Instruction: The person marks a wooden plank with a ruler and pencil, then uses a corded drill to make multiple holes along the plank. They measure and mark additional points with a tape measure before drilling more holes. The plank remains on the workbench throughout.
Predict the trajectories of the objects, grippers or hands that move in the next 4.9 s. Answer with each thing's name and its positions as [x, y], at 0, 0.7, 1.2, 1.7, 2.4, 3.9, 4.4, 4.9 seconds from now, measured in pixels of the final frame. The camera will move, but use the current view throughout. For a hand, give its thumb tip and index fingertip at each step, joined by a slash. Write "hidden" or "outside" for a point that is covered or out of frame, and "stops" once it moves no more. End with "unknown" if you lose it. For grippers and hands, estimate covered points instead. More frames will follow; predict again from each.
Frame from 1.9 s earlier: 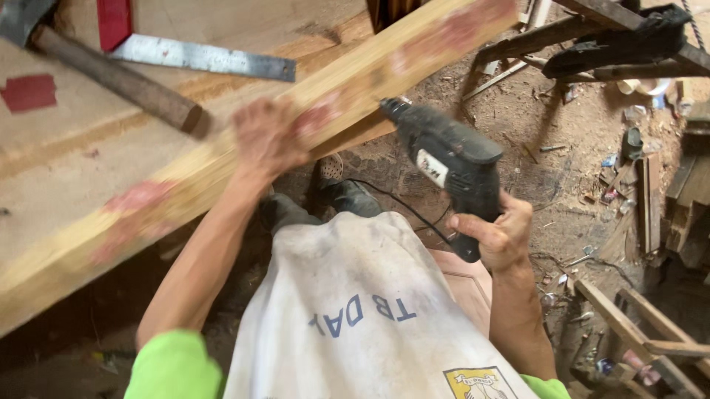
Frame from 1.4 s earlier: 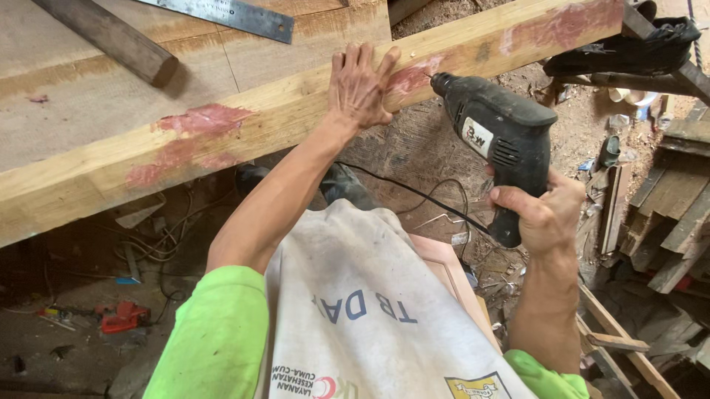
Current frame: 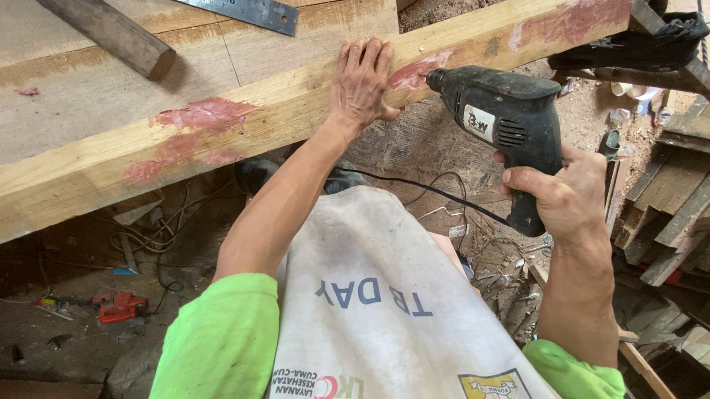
black corded drill: [505, 124] [509, 108] [516, 106] [514, 103] [498, 94] [488, 86] [286, 178] [178, 239]
left hand: [396, 117]/[386, 44] [397, 115]/[387, 51] [398, 115]/[395, 49] [399, 113]/[398, 47] [401, 105]/[393, 45] [365, 95]/[334, 34] [184, 215]/[181, 218] [100, 242]/[117, 238]
right hand: [512, 175]/[508, 150] [526, 163]/[532, 139] [524, 154]/[537, 139] [516, 150]/[531, 123] [519, 149]/[529, 128] [521, 162]/[503, 129] [330, 223]/[314, 195] [238, 289]/[234, 257]

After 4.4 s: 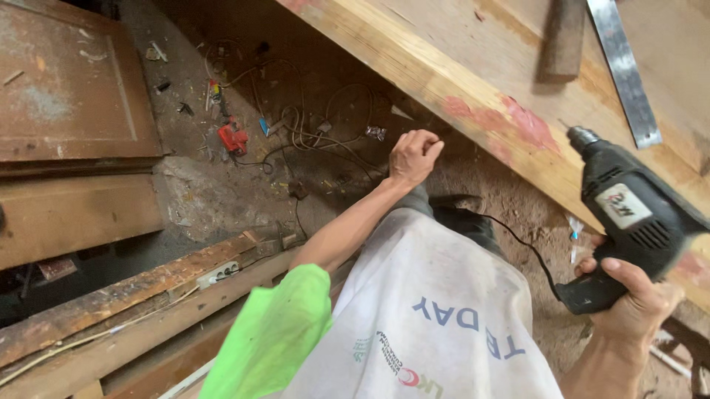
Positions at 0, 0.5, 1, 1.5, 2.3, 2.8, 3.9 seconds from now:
black corded drill: [630, 216] [581, 167] [495, 89] [434, 37] [430, 42] [416, 31] [431, 27]
left hand: [439, 144]/[433, 142] [386, 93]/[380, 102] [364, 50]/[364, 62] [383, 54]/[381, 61] [386, 57]/[387, 63] stops
right hand: [611, 264]/[615, 241] [570, 225]/[565, 208] [482, 139]/[486, 125] [423, 75]/[432, 73] [435, 81]/[444, 69] [428, 67]/[439, 46] [430, 63]/[452, 54]

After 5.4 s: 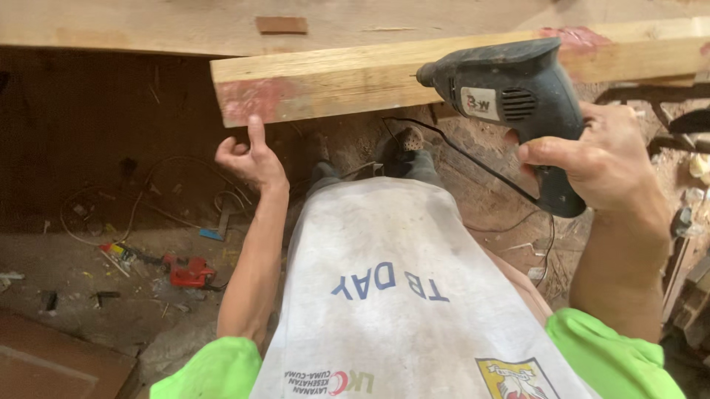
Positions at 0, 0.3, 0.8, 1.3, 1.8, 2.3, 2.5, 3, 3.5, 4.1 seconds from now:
black corded drill: [516, 100] [521, 97] [514, 93] [525, 88] [500, 96] [498, 105] [499, 103] [610, 61] outside outside
long wooden plank with red patches: [582, 53] [592, 46] [588, 44] [591, 37] [596, 38] [595, 49] [594, 53] [532, 71] [571, 56] [567, 21]
left hand: [253, 118]/[233, 136] [368, 129]/[364, 63] [366, 112]/[390, 43] [369, 113]/[376, 50] [373, 118]/[385, 61] [388, 124]/[395, 62] [389, 128]/[395, 64] [384, 122]/[392, 62] [382, 120]/[371, 60] [365, 74]/[357, 73]
right hand: [529, 154]/[523, 132] [534, 146]/[533, 139] [532, 135]/[525, 130] [544, 128]/[541, 125] [531, 138]/[533, 124] [514, 144]/[522, 140] [513, 142]/[521, 136] [633, 117]/[620, 84] outside outside/[451, 4]

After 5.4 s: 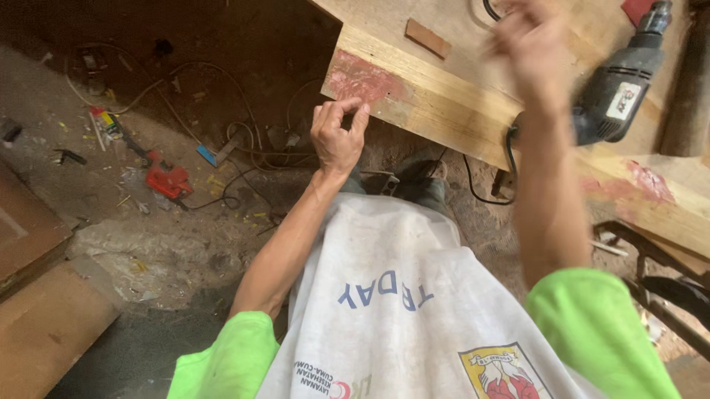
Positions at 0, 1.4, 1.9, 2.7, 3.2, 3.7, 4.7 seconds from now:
black corded drill: [616, 94] [616, 94] [616, 94] [565, 105] [585, 314] [502, 258] [498, 237]
left hand: [367, 105]/[358, 102] [365, 105]/[358, 100] [374, 116]/[369, 110] [438, 136]/[428, 121] [511, 231]/[511, 222] [504, 275]/[501, 268] [505, 274]/[499, 267]

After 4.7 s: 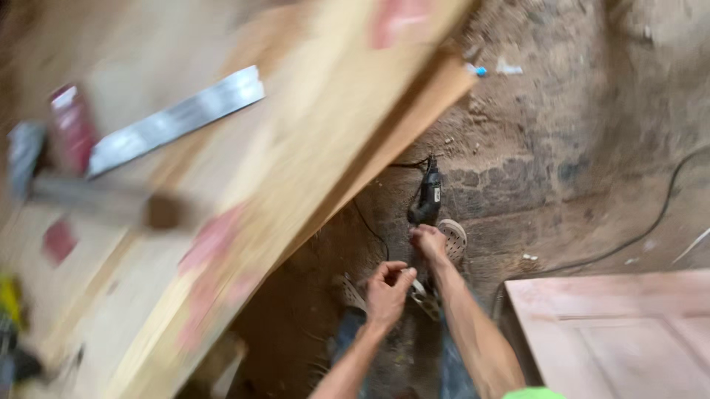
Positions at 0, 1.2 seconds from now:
left hand: [412, 271]/[407, 268] outside
right hand: [412, 224]/[411, 227] outside

